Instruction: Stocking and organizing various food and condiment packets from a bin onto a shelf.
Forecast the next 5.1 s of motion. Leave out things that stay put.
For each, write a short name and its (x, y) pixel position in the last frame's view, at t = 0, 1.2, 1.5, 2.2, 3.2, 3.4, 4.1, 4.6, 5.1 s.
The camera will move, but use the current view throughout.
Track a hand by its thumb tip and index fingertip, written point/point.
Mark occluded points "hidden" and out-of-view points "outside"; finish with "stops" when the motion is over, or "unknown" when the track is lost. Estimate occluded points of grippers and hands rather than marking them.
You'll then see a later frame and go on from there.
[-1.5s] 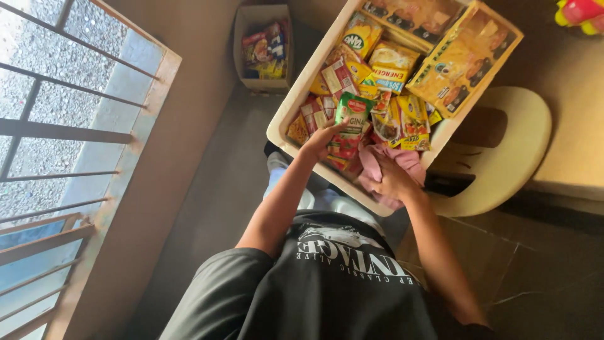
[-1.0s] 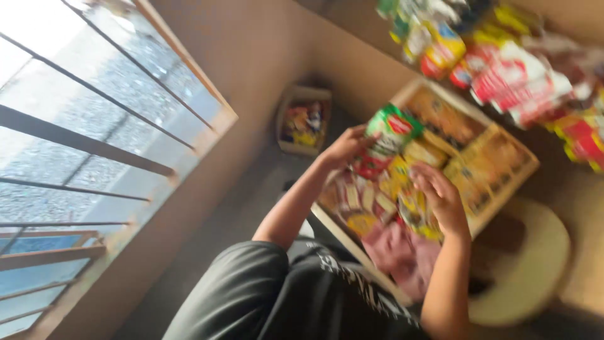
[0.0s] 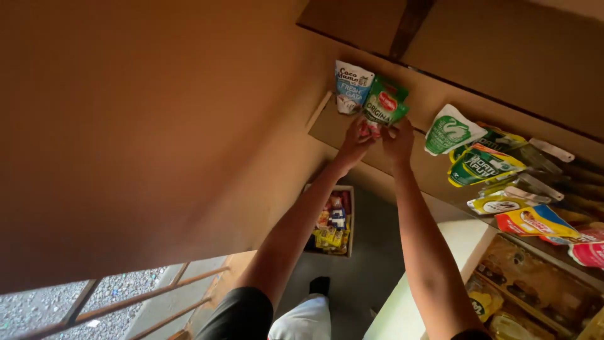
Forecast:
green Del Monte sauce pouch: (381, 109) (357, 155) hidden hidden hidden hidden hidden hidden hidden
left hand: (373, 142)/(371, 115) outside outside outside outside outside outside/(491, 339) outside outside
right hand: (380, 125)/(394, 110) outside/(457, 339) outside outside outside outside outside outside outside

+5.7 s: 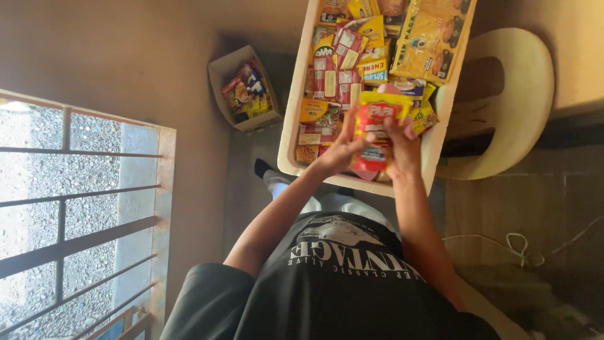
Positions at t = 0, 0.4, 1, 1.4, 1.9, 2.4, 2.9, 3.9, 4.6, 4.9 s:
pink cloth: (392, 132) (409, 111) (368, 116) (362, 121) (369, 133) (393, 141) (361, 131) (383, 133) (372, 129) (338, 94)
red and yellow Papa ketchup pouch: (377, 130) (332, 119) (350, 117) (362, 110) (380, 100) (383, 117) (374, 114) (358, 107) (348, 81) outside
left hand: (376, 148)/(372, 120) (328, 107)/(346, 101) (358, 101)/(384, 106) (351, 99)/(375, 100) (387, 133)/(368, 90) (371, 153)/(373, 120) (370, 127)/(371, 100) (349, 90)/(371, 95) (347, 84)/(355, 85) (360, 57)/(346, 18)
right hand: (389, 119)/(389, 108) (458, 106)/(429, 79) (352, 123)/(367, 95) (347, 144)/(351, 114) (366, 122)/(373, 108) (412, 103)/(403, 99) (363, 113)/(374, 85) (402, 128)/(393, 115) (365, 114)/(373, 100) (366, 50)/(368, 40)

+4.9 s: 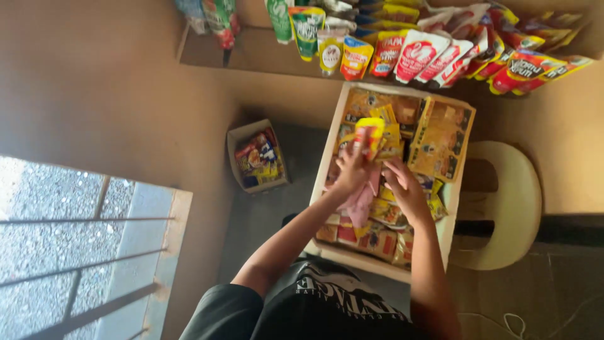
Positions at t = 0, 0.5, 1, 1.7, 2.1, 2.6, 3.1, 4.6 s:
red and yellow Papa ketchup pouch: (366, 140) (401, 98) (399, 63) (398, 60) (388, 60) stops
white and green Silver Swan pouch: (279, 17) (279, 17) (279, 17) (279, 17) (279, 17) (286, 31) (280, 25) (261, 16)
green Datu Puti pouches: (308, 30) (308, 30) (308, 30) (308, 30) (308, 30) (308, 30) (308, 30) (296, 31)
left hand: (380, 165)/(370, 134) (350, 149)/(354, 126) (376, 113)/(382, 91) (371, 119)/(383, 92) (358, 109)/(366, 96) (296, 69)/(299, 60) (297, 66)/(297, 48) (300, 58)/(281, 30)
right hand: (390, 172)/(390, 159) (417, 115)/(419, 114) (403, 88)/(417, 81) (391, 91)/(398, 89) (377, 94)/(384, 92) (320, 103)/(312, 95) (296, 74)/(293, 53) (304, 73)/(316, 55)

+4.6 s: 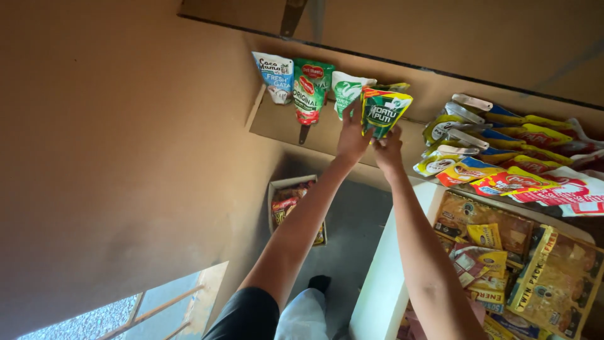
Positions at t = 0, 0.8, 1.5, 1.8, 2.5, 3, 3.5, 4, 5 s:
bunch of white and yellow patis pouches: (448, 148) (448, 148) (448, 141) (451, 141) (452, 140) (445, 136) (441, 127) (426, 127) (442, 125)
left hand: (375, 130)/(358, 98) (378, 133)/(361, 101) (434, 177)/(417, 115) (437, 166)/(425, 105) (434, 167)/(428, 112) (427, 165)/(421, 115) (428, 154)/(410, 106) (421, 155)/(388, 126) (407, 132)/(429, 109)
right hand: (372, 138)/(388, 121) (373, 135)/(390, 118) (408, 201)/(417, 185) (413, 194)/(433, 172) (417, 173)/(453, 158) (412, 168)/(456, 138) (407, 153)/(450, 125) (412, 150)/(431, 125) (402, 148)/(433, 120)

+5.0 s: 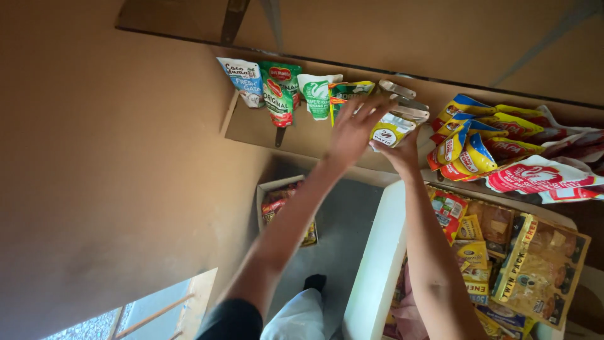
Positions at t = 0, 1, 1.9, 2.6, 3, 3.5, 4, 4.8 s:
green Datu Puti pouches: (343, 102) (349, 117) (340, 109) stops
bunch of white and yellow patis pouches: (396, 120) (386, 119) (379, 127) (379, 127) (379, 127) (379, 127) (379, 127) (381, 102)
white and yellow patis pouch: hidden hidden (385, 89) (404, 103) (371, 145) (367, 153) (377, 133) (376, 133)
left hand: (371, 127)/(389, 104) (350, 144)/(323, 112) (368, 169)/(375, 159) (367, 168)/(374, 145) (347, 174)/(343, 166) (364, 162)/(358, 154) (370, 147)/(356, 124) (374, 141)/(355, 122)
right hand: (372, 142)/(401, 114) (364, 147)/(397, 119) (367, 102)/(381, 108) (442, 116)/(435, 117) (385, 149)/(389, 144) (393, 155)/(423, 134) (387, 133)/(405, 113) (375, 140)/(387, 117)

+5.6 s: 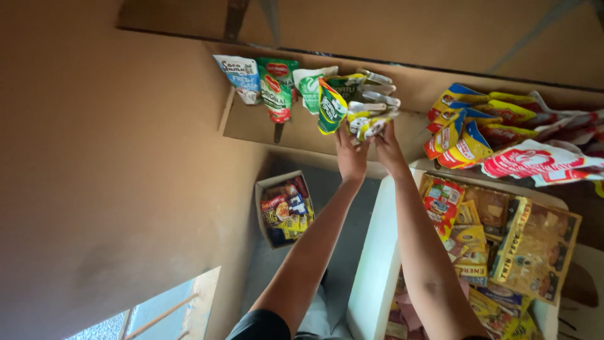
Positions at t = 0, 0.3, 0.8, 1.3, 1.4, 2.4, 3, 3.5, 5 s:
bunch of blue and yellow sauce pouches: (460, 142) (460, 142) (460, 142) (464, 119) (462, 121) (459, 118) (444, 114) (447, 121) (418, 116)
left hand: (373, 139)/(345, 117) (369, 138)/(344, 117) (426, 149)/(421, 120) (448, 141)/(443, 105) (448, 142)/(437, 104) (447, 139)/(435, 102) (438, 135)/(425, 97) (439, 142)/(416, 95) (367, 154)/(353, 134)
right hand: (374, 135)/(383, 110) (389, 158)/(396, 137) (457, 171)/(465, 158) (448, 154)/(460, 147) (444, 154)/(454, 144) (430, 150)/(474, 119) (435, 138)/(459, 111) (437, 134)/(459, 106) (383, 129)/(437, 112)

